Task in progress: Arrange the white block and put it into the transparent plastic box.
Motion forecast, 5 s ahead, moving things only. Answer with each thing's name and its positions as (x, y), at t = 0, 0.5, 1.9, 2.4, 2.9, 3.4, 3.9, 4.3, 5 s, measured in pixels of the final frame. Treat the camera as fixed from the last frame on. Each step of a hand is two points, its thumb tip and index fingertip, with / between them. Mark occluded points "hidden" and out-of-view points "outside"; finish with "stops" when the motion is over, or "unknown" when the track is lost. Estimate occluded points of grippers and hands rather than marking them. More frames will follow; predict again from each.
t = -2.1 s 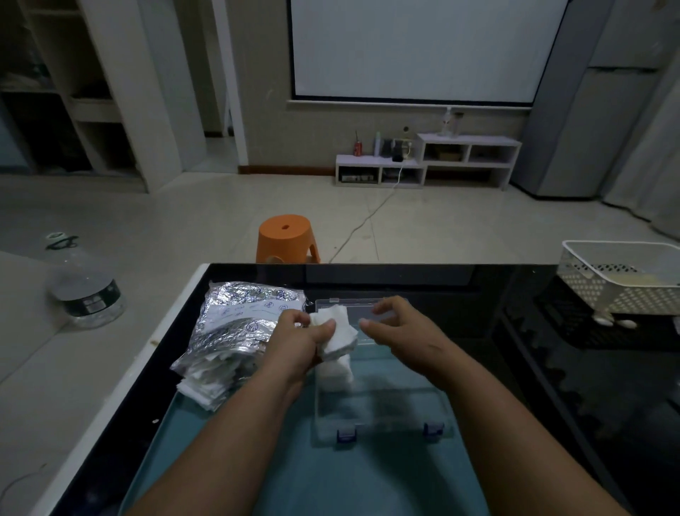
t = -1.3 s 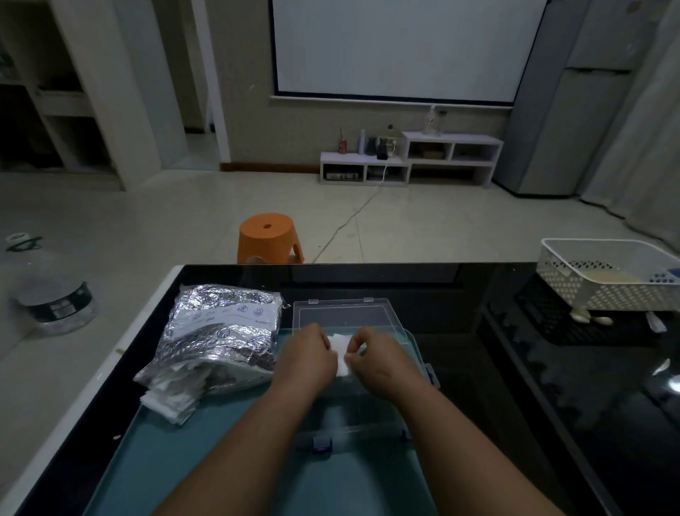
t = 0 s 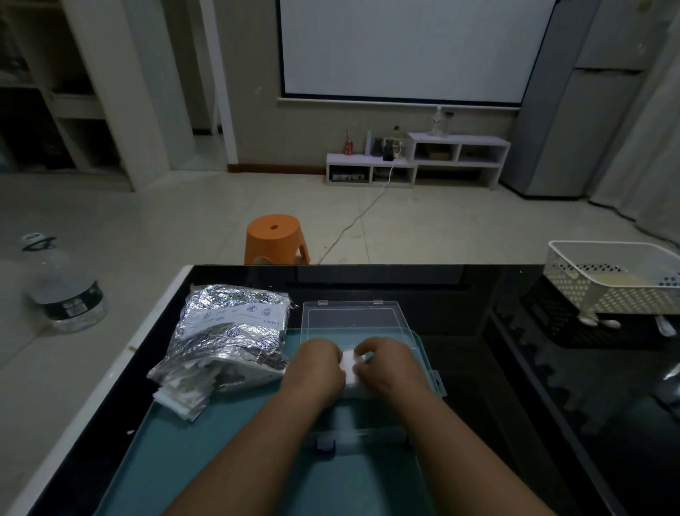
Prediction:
silver foil bag: (227, 332) (227, 332) (220, 329) (223, 328) (229, 332) (223, 325) (214, 323) stops
stack of white cotton pads: hidden hidden hidden hidden hidden (212, 407) (228, 374) (228, 374) (222, 374)
left hand: (338, 366)/(337, 375) (320, 338)/(324, 328) (177, 369)/(166, 346) (187, 336)/(182, 339) (215, 341)/(207, 340) (207, 340)/(199, 331) (190, 351)/(172, 324) (188, 362)/(196, 349) (160, 370)/(177, 359)
right hand: (356, 363)/(351, 349) (352, 330)/(347, 327) (271, 357)/(261, 356) (258, 339)/(282, 314) (274, 327)/(274, 345) (265, 335)/(267, 349) (278, 334)/(294, 317) (275, 356)/(271, 354) (232, 382)/(245, 362)

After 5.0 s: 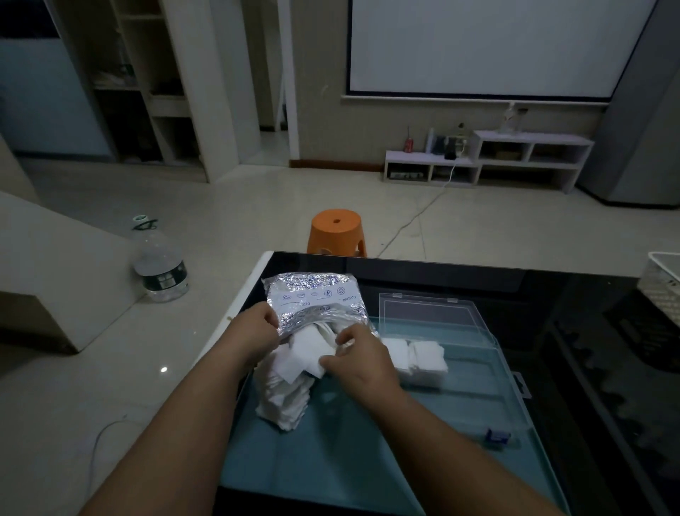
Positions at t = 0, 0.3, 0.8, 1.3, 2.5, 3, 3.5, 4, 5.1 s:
stack of white cotton pads: (311, 348) (310, 349) (317, 348) (353, 334) (390, 316) (394, 316) (391, 321) (389, 317) (387, 305)
left hand: (264, 338)/(278, 329) (275, 364)/(294, 345) (282, 377)/(279, 344) (293, 343)/(296, 330) (356, 328)/(367, 316) (361, 325)/(369, 314) (372, 314)/(388, 309) (366, 316)/(378, 311) (402, 288)/(381, 278)
right hand: (325, 356)/(336, 340) (316, 358)/(327, 340) (333, 356)/(333, 344) (369, 332)/(365, 335) (413, 319)/(405, 317) (418, 318)/(408, 306) (407, 318)/(408, 303) (414, 304)/(413, 299) (404, 311)/(405, 311)

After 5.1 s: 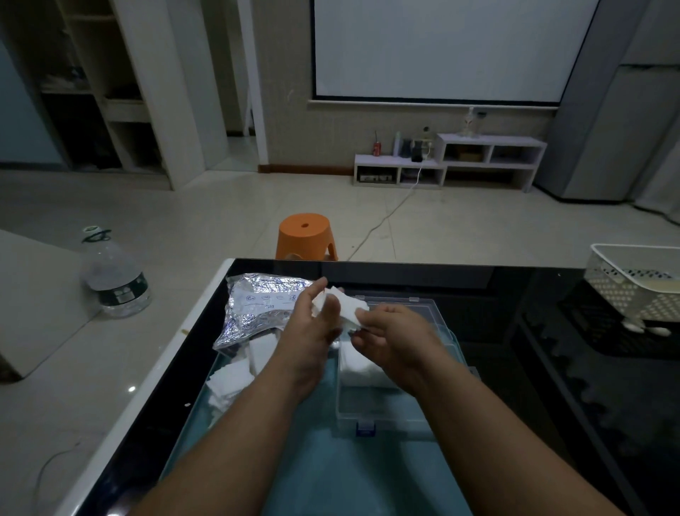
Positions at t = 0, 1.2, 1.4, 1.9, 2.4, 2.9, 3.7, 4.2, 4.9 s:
stack of white cotton pads: (341, 309) (341, 331) (339, 331) (334, 333) (337, 334) (339, 332) (338, 335) (341, 339) (353, 325)
left hand: (346, 291)/(334, 282) (351, 311)/(356, 300) (355, 335)/(354, 299) (358, 345)/(358, 300) (366, 342)/(364, 303) (364, 342)/(361, 304) (358, 351)/(361, 300) (350, 341)/(368, 323) (361, 329)/(350, 321)
right hand: (356, 314)/(359, 314) (328, 363)/(344, 270) (324, 366)/(334, 273) (328, 367)/(338, 275) (324, 366)/(337, 271) (324, 375)/(325, 276) (320, 375)/(325, 283) (324, 365)/(335, 274) (387, 338)/(384, 288)

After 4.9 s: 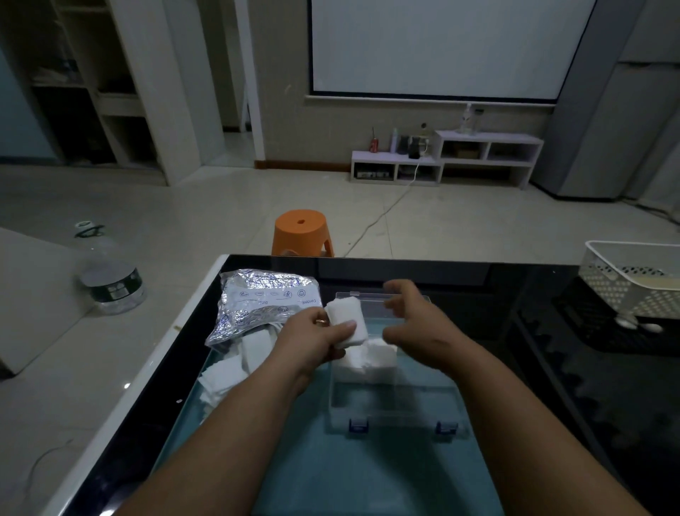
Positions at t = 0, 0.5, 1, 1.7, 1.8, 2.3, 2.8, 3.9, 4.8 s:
stack of white cotton pads: (346, 321) (382, 324) (414, 347) (408, 359) (406, 359) (404, 362) hidden (410, 359) (410, 359)
stack of white cotton pads: (222, 376) (222, 376) (222, 376) (222, 376) (222, 376) (222, 376) (222, 376) (238, 382) (240, 382)
left hand: (355, 325)/(344, 318) (372, 327)/(362, 311) (404, 338)/(405, 335) (401, 356)/(401, 345) (401, 357)/(400, 348) (387, 354)/(403, 347) (334, 335)/(349, 325) (235, 401)/(237, 370) (228, 380)/(238, 370)
right hand: (380, 334)/(378, 284) (393, 325)/(397, 318) (421, 346)/(421, 346) (424, 357)/(421, 360) (416, 358)/(415, 360) (414, 349)/(409, 350) (371, 325)/(367, 327) (298, 346)/(295, 343) (295, 348)/(294, 346)

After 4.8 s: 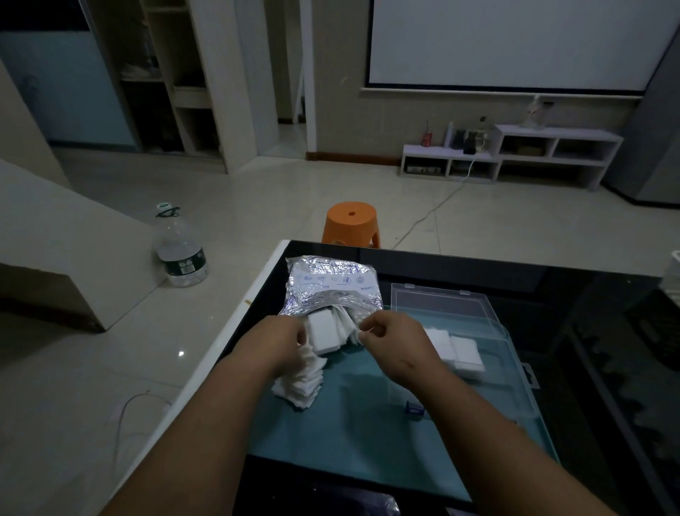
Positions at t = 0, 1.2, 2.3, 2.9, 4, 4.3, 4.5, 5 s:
stack of white cotton pads: (304, 354) (345, 318) (359, 309) (384, 322) (388, 318) stops
left hand: (296, 350)/(305, 343) (336, 319)/(339, 299) (378, 295)/(362, 276) (405, 332)/(406, 294) (405, 330)/(414, 294) (416, 335)/(423, 301) (405, 327)/(411, 293) (386, 288)/(406, 297)
right hand: (360, 328)/(359, 326) (393, 305)/(385, 305) (397, 301)/(410, 296) (377, 348)/(372, 267) (371, 356)/(372, 268) (376, 354)/(381, 300) (374, 363)/(378, 281) (394, 319)/(405, 302)

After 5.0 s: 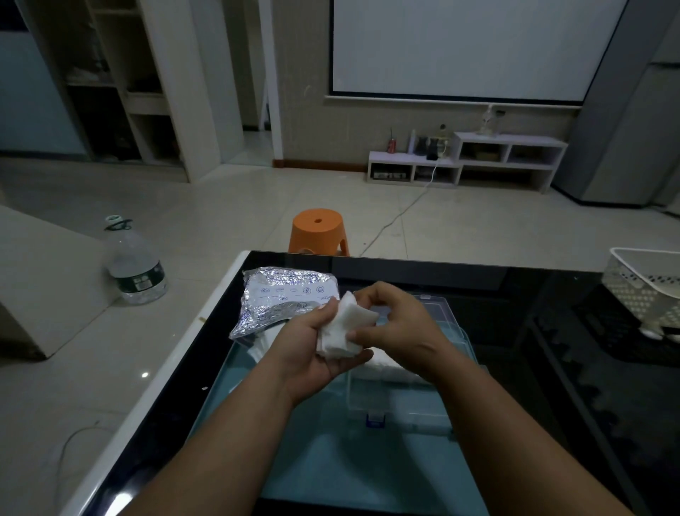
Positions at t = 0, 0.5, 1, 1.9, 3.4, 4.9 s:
stack of white cotton pads: (344, 328) (342, 325) (344, 317) (340, 322) (339, 313) (336, 334)
left hand: (340, 299)/(361, 307) (337, 304)/(357, 306) (333, 311)/(343, 302) (331, 315)/(337, 289) (322, 310)/(310, 290) (346, 329)/(346, 312)
right hand: (348, 331)/(359, 312) (350, 323)/(353, 296) (363, 304)/(366, 292) (351, 306)/(358, 301) (363, 315)/(369, 298) (348, 329)/(356, 299)

